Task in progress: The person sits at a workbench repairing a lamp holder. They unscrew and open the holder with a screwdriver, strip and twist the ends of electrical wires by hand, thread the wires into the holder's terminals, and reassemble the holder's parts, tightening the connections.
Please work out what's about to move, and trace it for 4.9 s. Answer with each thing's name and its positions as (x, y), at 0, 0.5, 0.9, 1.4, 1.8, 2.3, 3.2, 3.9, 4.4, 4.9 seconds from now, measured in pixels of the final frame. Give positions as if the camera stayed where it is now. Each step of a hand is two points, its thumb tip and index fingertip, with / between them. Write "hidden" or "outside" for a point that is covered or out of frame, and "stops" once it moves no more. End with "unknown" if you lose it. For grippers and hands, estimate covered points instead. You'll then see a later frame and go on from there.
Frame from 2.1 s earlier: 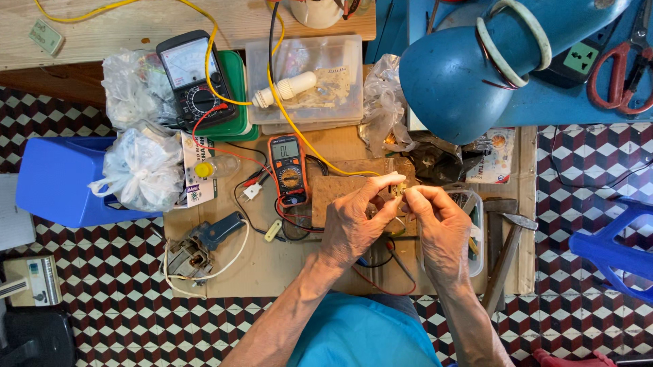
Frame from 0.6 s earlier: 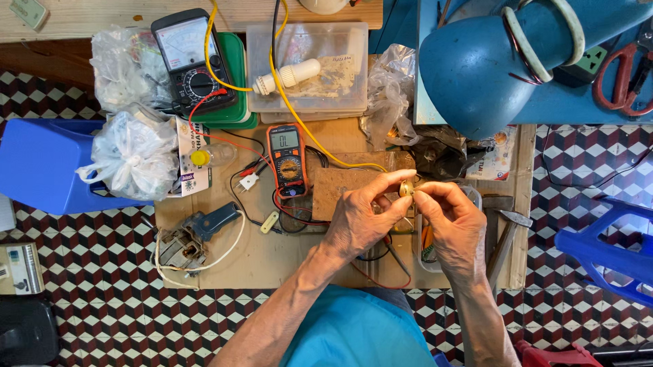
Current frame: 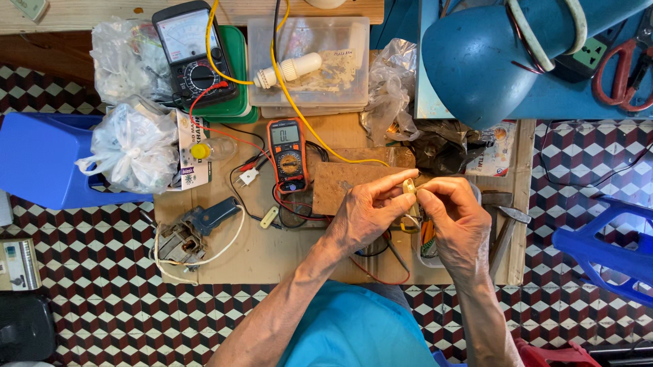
small brass lamp holder: (409, 187) (410, 189) (409, 190) (408, 191) (408, 192) (411, 194) (400, 193) (385, 195) stops
left hand: (410, 201)/(415, 172) (411, 203)/(415, 171) (412, 203)/(418, 177) (409, 201)/(417, 179) (410, 202)/(418, 181) (412, 203)/(420, 183) (400, 206)/(400, 179) (385, 210)/(387, 178) (381, 215)/(386, 185) (376, 209)/(382, 182)
right hand: (422, 197)/(423, 191) (423, 199)/(423, 194) (425, 202)/(423, 195) (421, 204)/(422, 196) (423, 204)/(423, 197) (424, 208)/(425, 198) (416, 204)/(413, 194) (395, 209)/(396, 195) stops

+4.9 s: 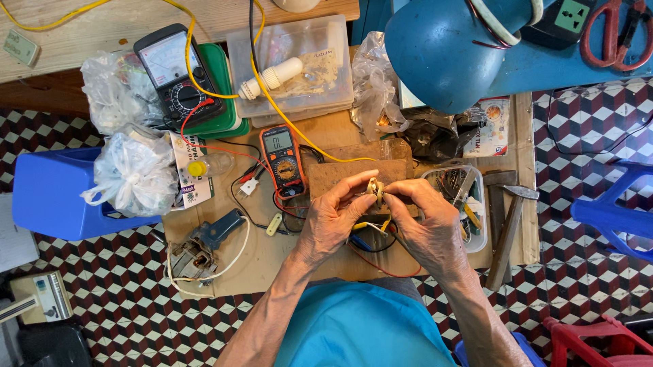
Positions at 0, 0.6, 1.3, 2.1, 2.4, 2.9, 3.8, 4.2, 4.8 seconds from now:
small brass lamp holder: (374, 188) (372, 186) (367, 192) (365, 193) (361, 194) (367, 182) stops
right hand: (388, 199)/(389, 188) (382, 199)/(382, 185) (378, 205)/(382, 194) (378, 206)/(382, 195) (375, 209)/(371, 192) (378, 198)/(382, 179) (378, 204)/(378, 174) (377, 201)/(376, 170) (382, 198)/(387, 171)

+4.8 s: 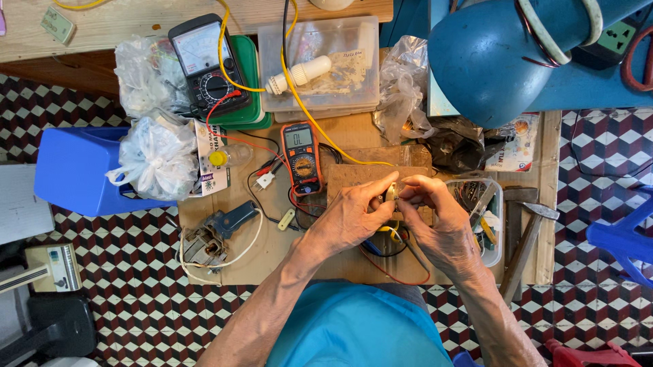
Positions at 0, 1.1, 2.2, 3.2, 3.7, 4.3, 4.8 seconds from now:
small brass lamp holder: (391, 193) (393, 191) (326, 204) (331, 220) (344, 217) (374, 188) (378, 180)
long metal tweezers: hidden hidden hidden (493, 258) (541, 294) (438, 198) (462, 222)
left hand: (391, 206)/(394, 171) (388, 206)/(393, 169) (330, 217)/(323, 177) (334, 231)/(327, 193) (347, 226)/(341, 189) (375, 203)/(371, 167) (380, 193)/(375, 167)
right hand: (402, 207)/(410, 180) (397, 201)/(404, 186) (379, 268)/(383, 252) (481, 257)/(490, 252) (529, 281)/(536, 279) (424, 192)/(430, 182) (430, 196)/(424, 183)

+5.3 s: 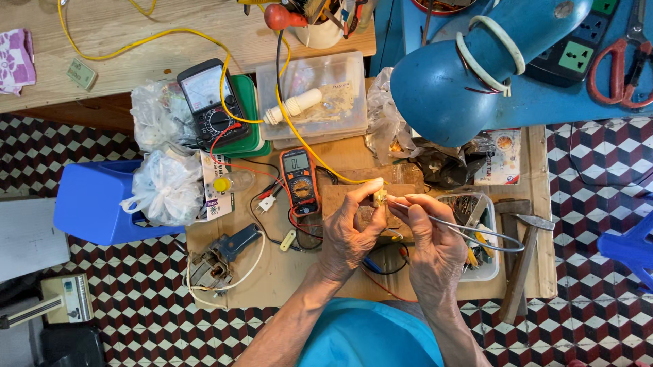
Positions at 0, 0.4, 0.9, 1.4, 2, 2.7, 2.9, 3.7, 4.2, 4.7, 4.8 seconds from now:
long metal tweezers: (459, 226) (452, 228) (445, 232) (437, 236) (433, 243) (430, 244) (428, 243) (426, 246) stops
right hand: (415, 213)/(410, 199) (408, 216)/(406, 201) (400, 217)/(395, 203) (396, 218)/(391, 205) (391, 219)/(390, 205) stops

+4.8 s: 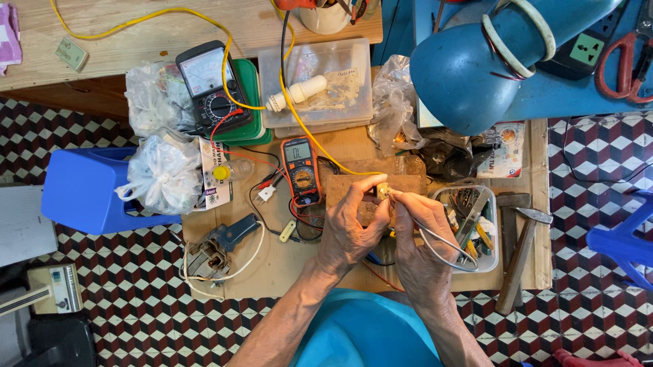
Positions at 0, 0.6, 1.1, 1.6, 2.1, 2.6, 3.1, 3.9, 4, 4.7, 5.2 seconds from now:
small brass lamp holder: (384, 191) (382, 191) (383, 192) (383, 193) (373, 185) (369, 184) (375, 190) (384, 200) (384, 204) (373, 189) (371, 189)
long metal tweezers: (436, 236) (436, 241) (437, 240) (438, 236) (474, 226) (472, 213) hidden hidden hidden hidden hidden
yellow and white electrical wire: (390, 223) (390, 223) (390, 223) (390, 223) (390, 223) (390, 223) (380, 231) (386, 242) (388, 243) (378, 230) (377, 231)
left hand: (388, 203)/(381, 175) (384, 201)/(380, 175) (386, 200)/(382, 178) (386, 202)/(381, 180) (375, 199)/(371, 173) (370, 199)/(368, 175) (373, 206)/(372, 179) (381, 217)/(383, 191) (383, 218)/(386, 193) (372, 204)/(369, 179) (371, 204)/(368, 179)
right hand: (397, 209)/(398, 195) (395, 213)/(395, 197) (397, 213)/(396, 199) (399, 211)/(397, 199) (429, 207)/(417, 196) (465, 233)/(464, 228) (397, 241)/(396, 226) (400, 245)/(397, 257) (400, 246)/(397, 257) (391, 245)/(401, 229) (394, 246)/(395, 236)

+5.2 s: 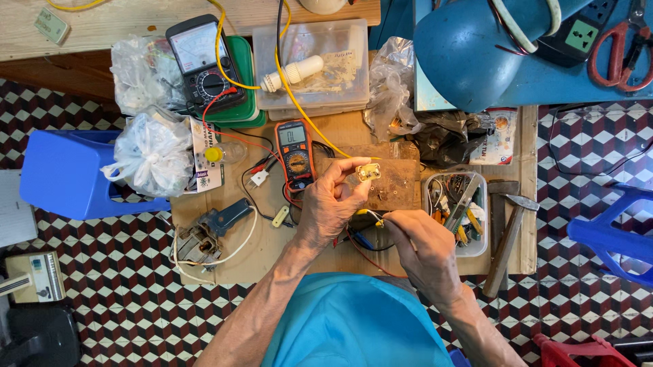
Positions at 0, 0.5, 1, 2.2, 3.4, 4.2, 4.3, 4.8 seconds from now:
left hand: (367, 186)/(365, 162) (372, 188)/(369, 163) (371, 188)/(367, 162) (375, 187)/(372, 159) (374, 188)/(371, 160) (372, 187)/(369, 163) (370, 187)/(366, 163) (360, 175)/(353, 154)
right hand: (389, 227)/(391, 218) (388, 224)/(396, 204) (391, 228)/(389, 223) (400, 227)/(397, 217) (399, 221)/(395, 219) (391, 219)/(394, 209) (391, 217)/(390, 208) (398, 232)/(387, 226)

